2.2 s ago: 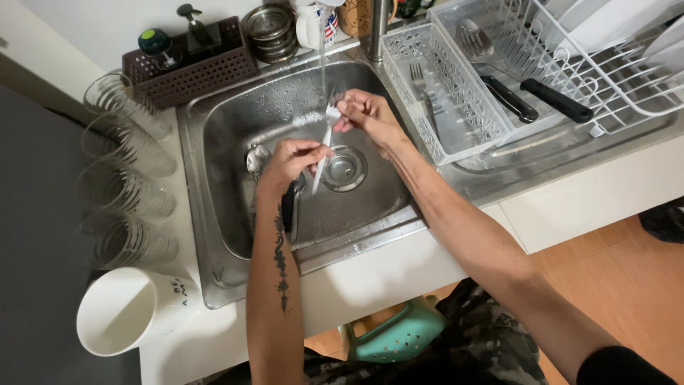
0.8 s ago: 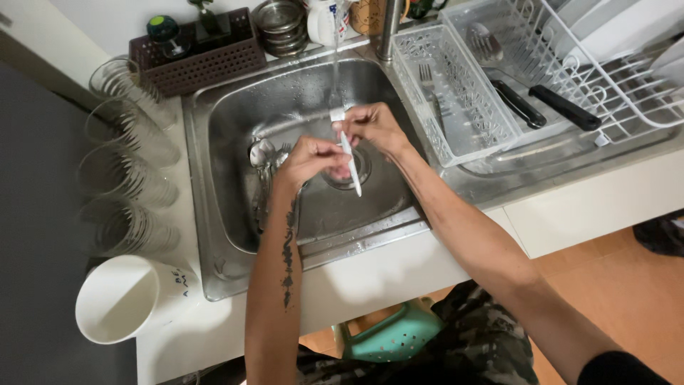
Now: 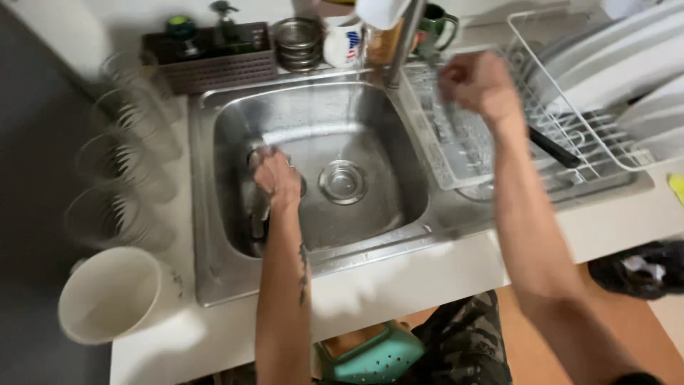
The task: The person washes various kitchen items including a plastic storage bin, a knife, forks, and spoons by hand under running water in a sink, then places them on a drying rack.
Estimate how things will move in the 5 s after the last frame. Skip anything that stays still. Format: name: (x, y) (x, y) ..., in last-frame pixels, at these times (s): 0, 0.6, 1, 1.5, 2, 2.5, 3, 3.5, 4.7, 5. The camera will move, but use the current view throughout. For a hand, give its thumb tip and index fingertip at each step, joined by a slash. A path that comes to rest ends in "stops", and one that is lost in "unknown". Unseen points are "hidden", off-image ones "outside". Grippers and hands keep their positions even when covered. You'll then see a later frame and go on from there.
metal fork: (445, 98) (435, 125) stops
metal spoon: hidden (268, 179) (275, 163) (303, 155) (340, 189) (346, 187) (342, 176) (342, 176) (336, 128) (334, 118)
left hand: (285, 169)/(282, 159) (268, 180)/(273, 180) (279, 159)/(277, 156) (313, 153)/(307, 156) (342, 177)/(342, 185) (351, 184)/(350, 187) (345, 173)/(342, 175) (344, 168)/(340, 172) (316, 124)/(317, 119) (323, 112)/(319, 106)
right hand: (449, 88)/(440, 81) (434, 112)/(437, 112) (362, 142)/(367, 141) (358, 155)/(358, 161) (335, 188)/(356, 208) (345, 205)/(360, 212) (344, 197)/(355, 202) (348, 197)/(359, 202) (344, 156)/(336, 155) (345, 148)/(334, 142)

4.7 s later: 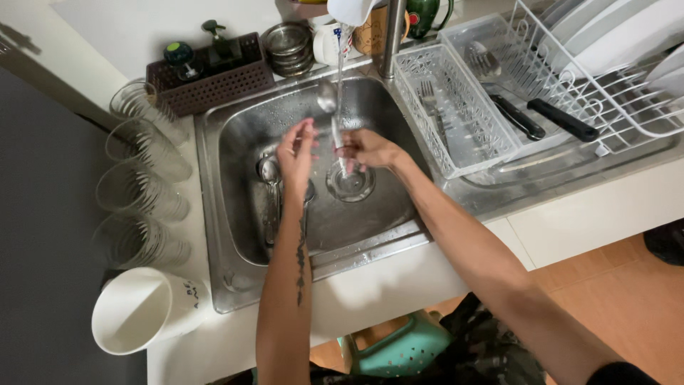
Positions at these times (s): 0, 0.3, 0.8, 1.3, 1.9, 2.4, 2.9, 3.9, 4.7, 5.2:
metal spoon: (335, 128) (332, 118) (338, 149) (348, 167) (450, 73) (443, 112) stops
black-handled can opener: hidden hidden hidden hidden (295, 208) (299, 207) (303, 167) (341, 156) (344, 145) (353, 153)
left hand: (310, 129)/(311, 123) (315, 116)/(311, 111) (323, 123)/(321, 120) (333, 142)/(331, 139) (275, 179)/(270, 176) (315, 201)/(287, 189) (318, 156)/(298, 159) (352, 150)/(334, 153) (348, 141)/(337, 143) (356, 144)/(345, 140)
right hand: (342, 156)/(335, 156) (345, 147)/(333, 143) (339, 172)/(333, 163) (346, 175)/(343, 174) (449, 90)/(454, 97) (443, 102)/(440, 99) (350, 138)/(362, 152) (343, 171)/(334, 148) (346, 164)/(344, 143) (343, 166)/(348, 148)

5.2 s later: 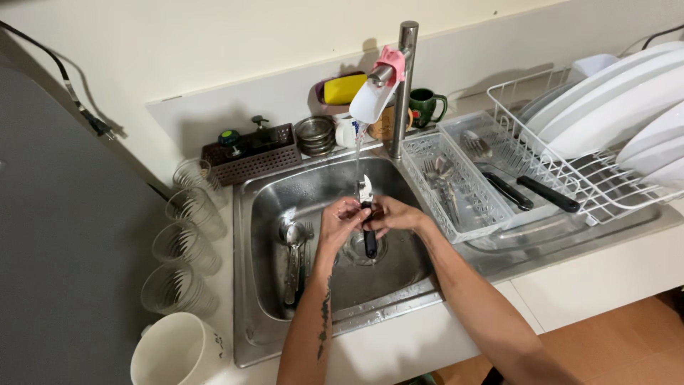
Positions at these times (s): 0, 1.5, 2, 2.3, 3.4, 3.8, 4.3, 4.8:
black-handled can opener: (368, 218) (364, 227) (363, 225) (361, 222) (362, 217) (449, 163) (448, 196) (454, 198)
metal spoon with patterned handle: (325, 267) (325, 267) (325, 267) (325, 267) (325, 267) (325, 267) (325, 250) (362, 238)
left hand: (371, 211)/(361, 207) (364, 216)/(356, 206) (360, 216)/(353, 207) (364, 211)/(360, 204) (320, 203)/(337, 199) (333, 263)/(320, 261) (331, 250)/(326, 253) (360, 228)/(360, 238)
right hand: (359, 229)/(363, 214) (362, 245)/(364, 240) (362, 242)/(366, 238) (364, 238)/(368, 236) (362, 229)/(372, 232) (455, 185)/(456, 177) (438, 193)/(451, 192) (367, 221)/(371, 224)

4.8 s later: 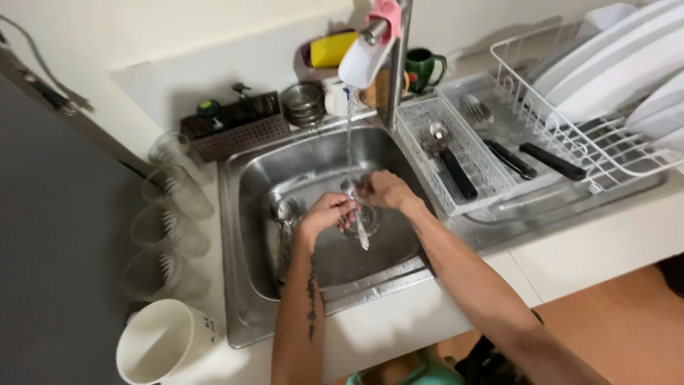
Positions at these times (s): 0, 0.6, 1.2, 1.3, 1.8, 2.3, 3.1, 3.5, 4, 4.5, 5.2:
metal spoon with patterned handle: (357, 214) (351, 191) (353, 197) (354, 198) (353, 208) (358, 216) (352, 188) (367, 177) (462, 137) (446, 146) (446, 146)
left hand: (354, 203)/(355, 213) (343, 182)/(348, 188) (350, 183)/(349, 184) (354, 186)/(352, 188) (352, 204)/(353, 209) (361, 210)/(356, 212) (357, 189)/(353, 183) (311, 196)/(309, 196) (291, 222)/(283, 222) (286, 219)/(287, 219) (287, 214)/(281, 210)
right hand: (361, 194)/(366, 197) (362, 201)/(357, 198) (365, 217)/(361, 218) (361, 218)/(359, 221) (354, 231)/(367, 224) (357, 238)/(365, 228) (366, 208)/(360, 211) (377, 208)/(382, 204) (465, 156)/(478, 161) (425, 160)/(427, 154) (362, 199)/(361, 201)

